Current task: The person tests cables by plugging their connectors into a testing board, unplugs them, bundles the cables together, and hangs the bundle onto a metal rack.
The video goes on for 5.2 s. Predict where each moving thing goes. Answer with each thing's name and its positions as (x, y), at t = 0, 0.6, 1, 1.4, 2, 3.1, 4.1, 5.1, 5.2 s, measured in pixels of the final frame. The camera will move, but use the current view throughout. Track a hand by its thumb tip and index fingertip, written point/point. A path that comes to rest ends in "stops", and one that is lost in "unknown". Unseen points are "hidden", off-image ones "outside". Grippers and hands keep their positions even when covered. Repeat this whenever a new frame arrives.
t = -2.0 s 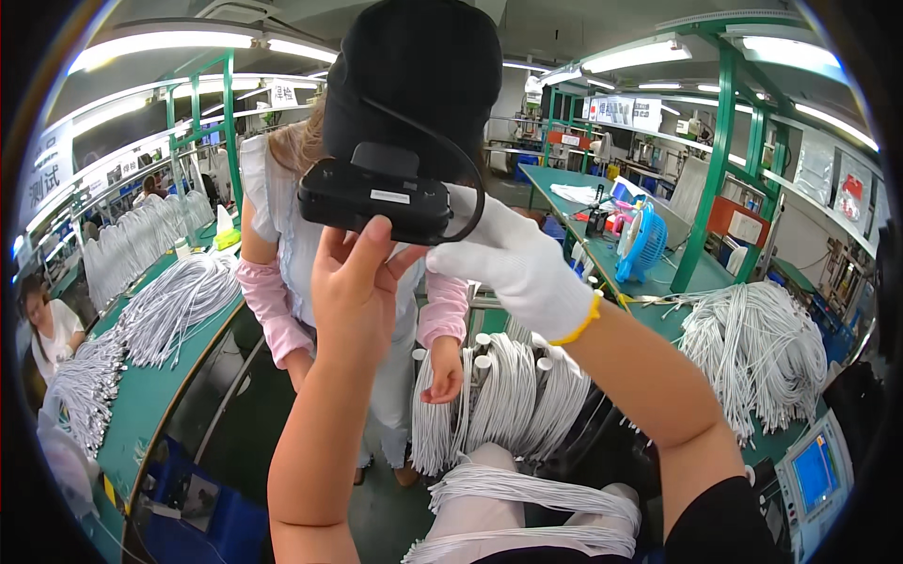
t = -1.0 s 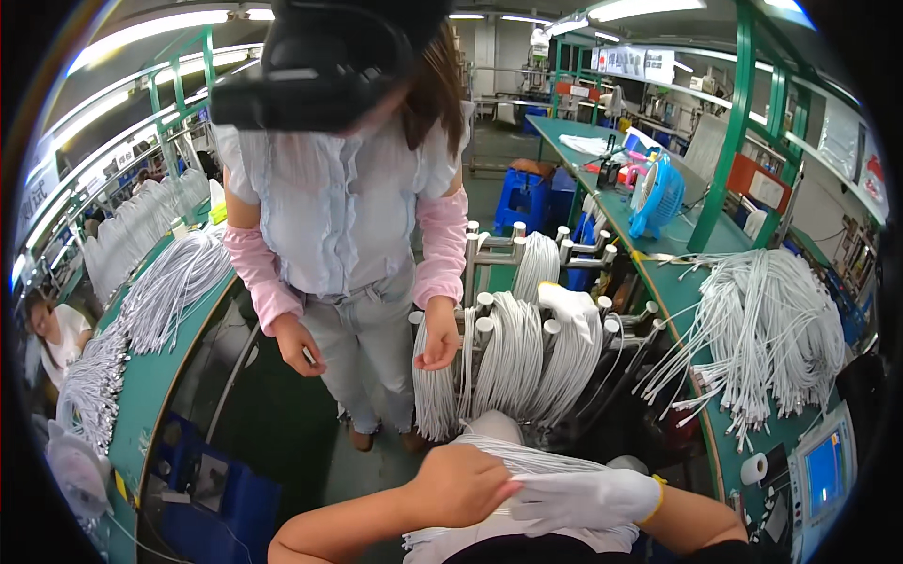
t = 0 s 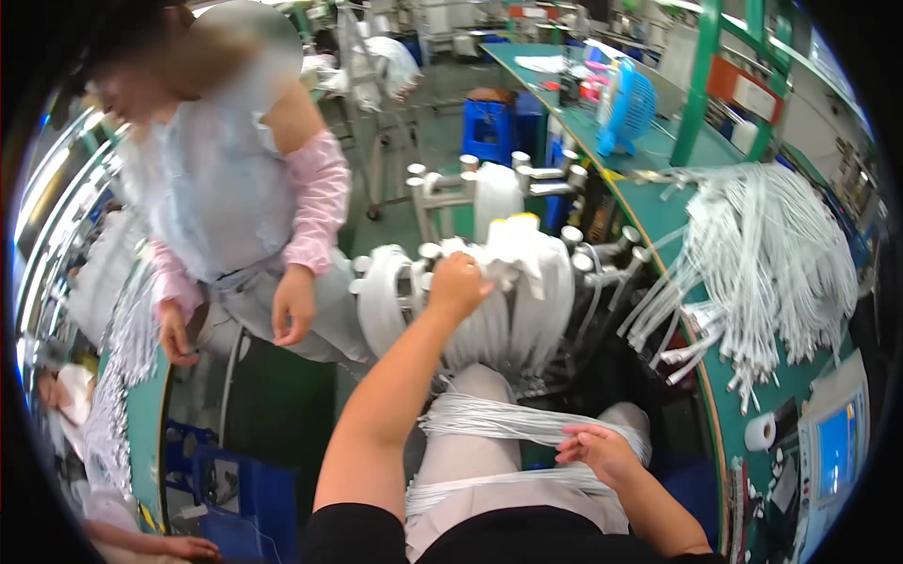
bundle of white cables: (525, 422) (525, 422) (525, 422) (525, 422) (507, 409) (512, 420) stops
left hand: (494, 284)/(478, 276) (230, 253)/(210, 233) (61, 324)/(66, 301) (66, 330)/(76, 304) (421, 435)/(429, 414) (473, 442)/(468, 417) stops
right hand: (582, 438)/(565, 430) (565, 259)/(573, 215) (482, 276)/(483, 242) (476, 371)/(471, 357) (521, 393)/(528, 395) (525, 403)/(532, 407) stops

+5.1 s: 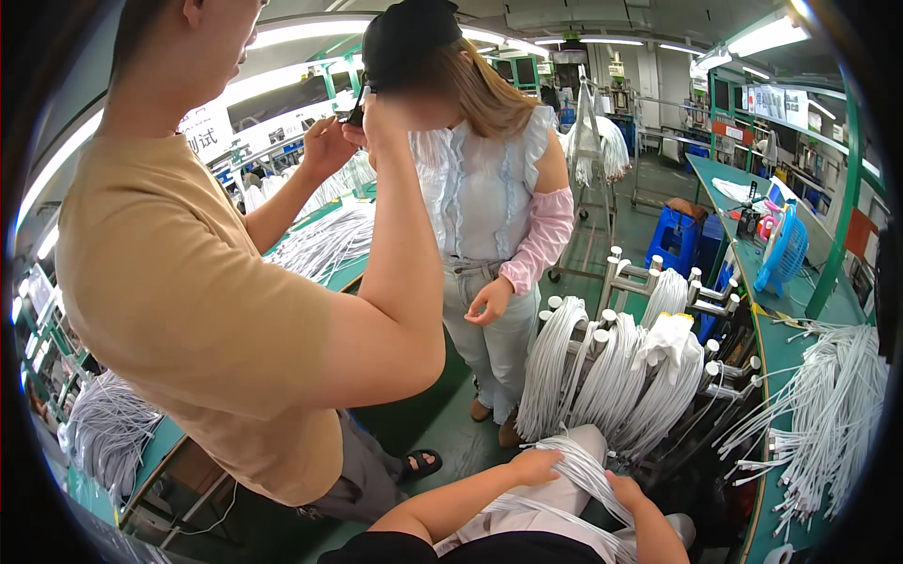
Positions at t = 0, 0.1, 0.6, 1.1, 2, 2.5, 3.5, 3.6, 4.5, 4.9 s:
left hand: (555, 476)/(560, 458) (555, 476)/(560, 458) (556, 475)/(561, 457) (554, 474)/(559, 455) (551, 473)/(561, 454) (555, 470)/(561, 457) (553, 463)/(553, 453) (553, 463)/(553, 452) (543, 460)/(546, 439) (547, 449)/(549, 426)

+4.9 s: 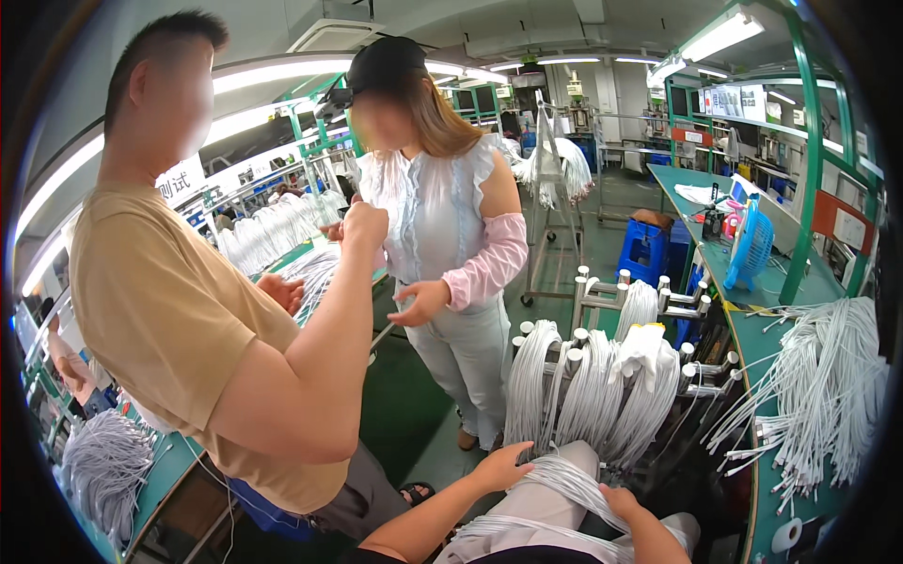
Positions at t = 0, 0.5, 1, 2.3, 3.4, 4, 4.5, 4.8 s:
bundle of white cables: (573, 484) (593, 495) (627, 525) outside outside outside outside outside
left hand: (534, 468)/(534, 446) (567, 502)/(586, 463) (593, 502)/(611, 477) (634, 527)/(659, 528) outside outside (697, 474)/(713, 462) (627, 343)/(626, 333)
right hand: (600, 486)/(604, 498) (604, 491)/(609, 498) (653, 563)/(674, 544) outside unknown

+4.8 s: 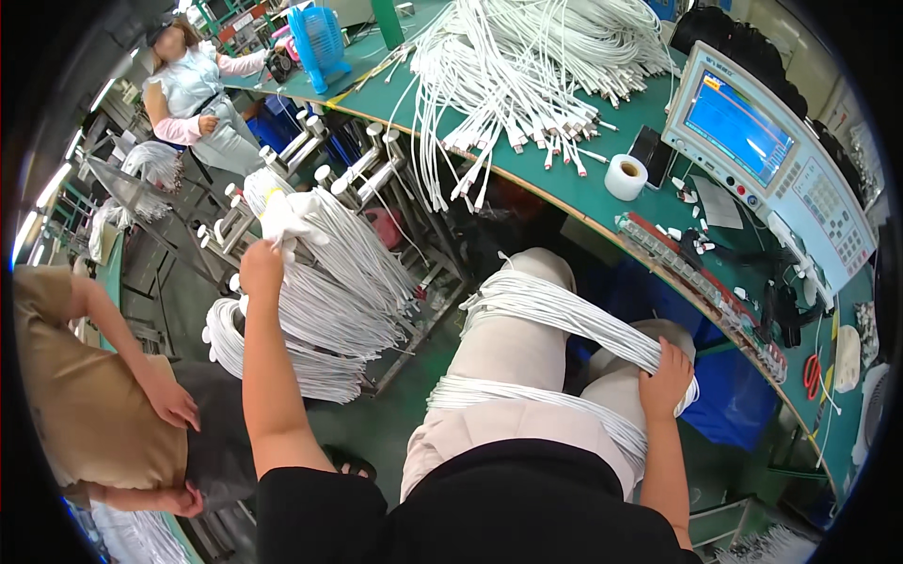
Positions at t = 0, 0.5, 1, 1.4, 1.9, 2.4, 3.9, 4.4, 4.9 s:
white glove with yellow cuff: (286, 216) (275, 200) (566, 371) (585, 342) (597, 344) (542, 318) (537, 359) (536, 399) (463, 213)
bundle of white cables: (581, 317) (591, 318) (595, 332) stops
left hand: (268, 240)/(260, 235) (229, 211)/(242, 206) (538, 331)/(542, 332) (581, 374)/(567, 367) (584, 386)/(565, 377) (534, 375)/(515, 372) (551, 432)/(543, 422) (469, 362)/(467, 352) (422, 188)/(430, 192)
right hand: (649, 367)/(664, 337) (649, 370)/(672, 340) (606, 369)/(608, 360) (599, 371)/(601, 365) (609, 382)/(592, 386) (537, 327)/(521, 323) (537, 338)/(487, 338) (522, 381)/(481, 375) (633, 381)/(630, 354)

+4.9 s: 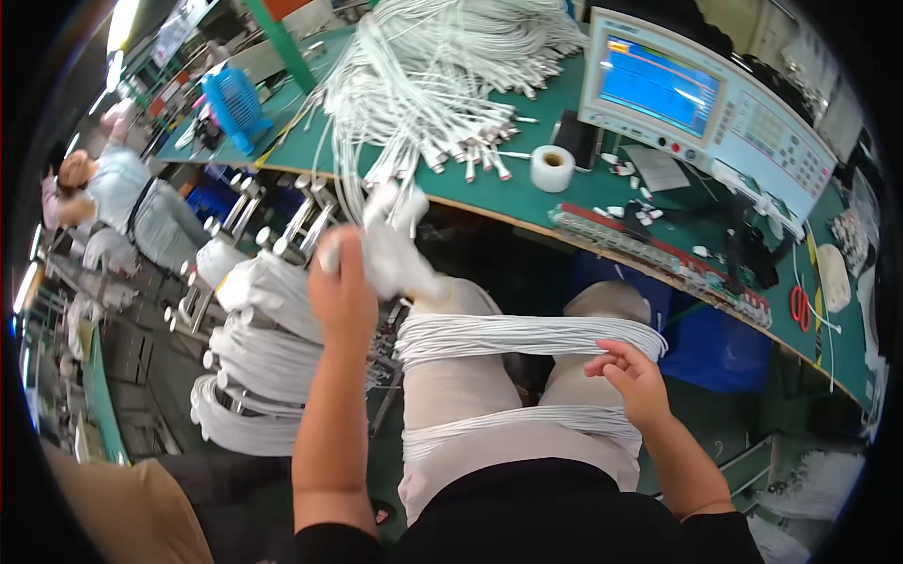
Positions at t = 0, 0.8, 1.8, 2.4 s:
white glove with yellow cuff: (392, 251) (244, 287) (443, 94) (443, 94)
folded white glove with yellow cuff: (251, 282) (267, 277) (526, 95) (526, 95)
left hand: (344, 239)/(353, 240) (232, 289)/(216, 292) (423, 185)/(429, 166) (487, 342)/(491, 310)
right hand: (607, 369)/(598, 344) (583, 366)/(574, 353) (604, 371)/(597, 360) (572, 334)/(568, 313)

